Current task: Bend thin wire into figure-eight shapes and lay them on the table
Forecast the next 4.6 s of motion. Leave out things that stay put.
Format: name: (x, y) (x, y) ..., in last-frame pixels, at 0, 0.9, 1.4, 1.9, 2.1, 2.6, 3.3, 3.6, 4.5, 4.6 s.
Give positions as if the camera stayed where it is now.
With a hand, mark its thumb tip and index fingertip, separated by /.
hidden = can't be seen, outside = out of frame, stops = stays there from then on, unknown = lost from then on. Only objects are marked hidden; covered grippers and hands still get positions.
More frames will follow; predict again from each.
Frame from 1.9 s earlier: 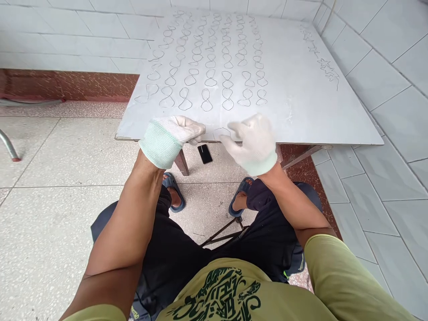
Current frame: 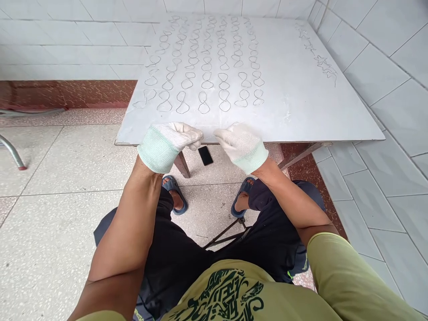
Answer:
thin metal wire: (209, 138) (209, 145) (212, 147) (216, 143) (216, 143) (213, 142) stops
left hand: (205, 136)/(196, 145) (206, 141)/(193, 151) (209, 141)/(203, 145) (220, 138)/(212, 150) (219, 137)/(216, 146) (215, 133)/(211, 142) (211, 136)/(206, 142) (209, 133)/(206, 140) stops
right hand: (218, 134)/(214, 137) (215, 133)/(218, 148) (216, 128)/(219, 145) (216, 124)/(216, 140) (216, 124)/(213, 138) (216, 127)/(212, 139) (210, 131)/(206, 146) (210, 133)/(207, 149) (209, 128)/(211, 148) (211, 127)/(213, 146)

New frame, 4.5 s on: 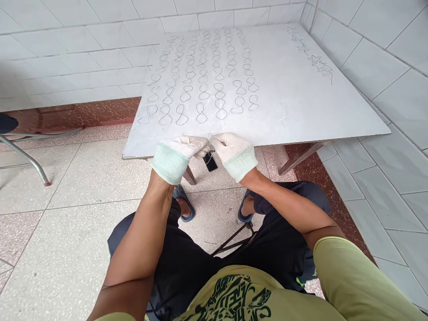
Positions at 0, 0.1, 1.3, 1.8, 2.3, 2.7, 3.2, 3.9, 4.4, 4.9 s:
thin metal wire: (209, 149) (209, 149) (208, 151) (206, 153) (202, 155) (206, 147) (204, 149) (208, 154) (213, 153) (213, 146)
left hand: (208, 141)/(204, 148) (207, 141)/(204, 149) (208, 135)/(204, 150) (204, 133)/(192, 149) (197, 126)/(191, 144) (198, 129)/(199, 144) (204, 143)/(194, 158) (213, 145)/(207, 158) (207, 149)/(202, 157) (209, 138)/(209, 146)
right hand: (205, 137)/(209, 156) (208, 136)/(211, 154) (208, 142)/(209, 159) (210, 147)/(204, 149) (201, 146)/(207, 158) (209, 139)/(212, 149) (212, 146)/(209, 146) (200, 159)/(207, 162) (218, 132)/(218, 140) (216, 141)/(214, 151)

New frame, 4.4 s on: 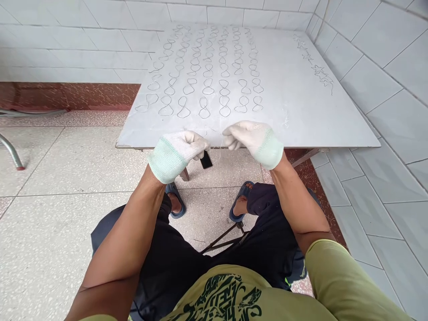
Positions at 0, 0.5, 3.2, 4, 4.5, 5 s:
thin metal wire: (215, 150) (215, 143) (213, 150) (212, 158) (210, 153) (207, 154)
left hand: (209, 146)/(203, 153) (213, 134)/(211, 143) (216, 137)/(211, 145) unknown
right hand: (223, 129)/(221, 138) (219, 138)/(216, 148) (218, 144)/(219, 156) (218, 156)/(225, 170) (220, 141)/(214, 148) (214, 142)/(220, 158)

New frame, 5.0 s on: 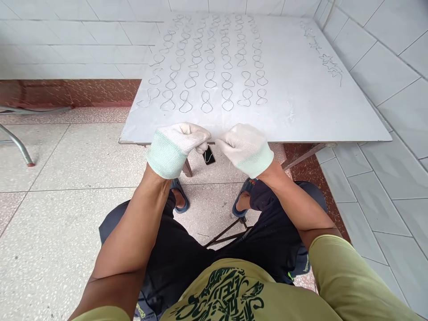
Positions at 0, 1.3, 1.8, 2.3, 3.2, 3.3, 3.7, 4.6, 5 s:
thin metal wire: (210, 149) (217, 144) (219, 147) (221, 142) (219, 141) (219, 141) (220, 142) (224, 132) (222, 134)
right hand: (217, 136)/(223, 153) (225, 140)/(224, 149) (227, 143)/(225, 148) (230, 127)/(227, 140) (221, 130)/(227, 141) (222, 129)/(227, 140) (223, 136)/(227, 146) (227, 121)/(230, 131) (225, 125)/(230, 137)

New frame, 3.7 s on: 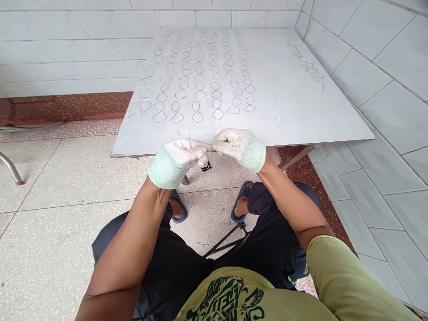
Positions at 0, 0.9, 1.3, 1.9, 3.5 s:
thin metal wire: (211, 152) (215, 141) (212, 143) (208, 152) (200, 154)
left hand: (210, 150)/(204, 161) (209, 142)/(211, 147) (186, 116)/(204, 137) (210, 140)/(211, 151) (203, 139)/(200, 147)
right hand: (213, 145)/(218, 154) (217, 130)/(221, 139) (215, 134)/(220, 146) (210, 141)/(218, 154) (203, 151)/(206, 165)

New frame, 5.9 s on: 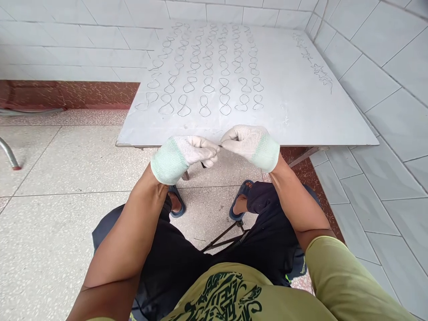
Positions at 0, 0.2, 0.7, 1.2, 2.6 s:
thin metal wire: (220, 146) (219, 148) (214, 140) (212, 144) (216, 144)
left hand: (219, 154)/(216, 155) (217, 153)/(213, 155) (211, 147)/(212, 149) (209, 146)/(209, 151) (226, 156)/(213, 160)
right hand: (221, 142)/(222, 149) (218, 143)/(219, 150) (215, 134)/(215, 143) (211, 145)/(214, 154) (214, 143)/(220, 149)

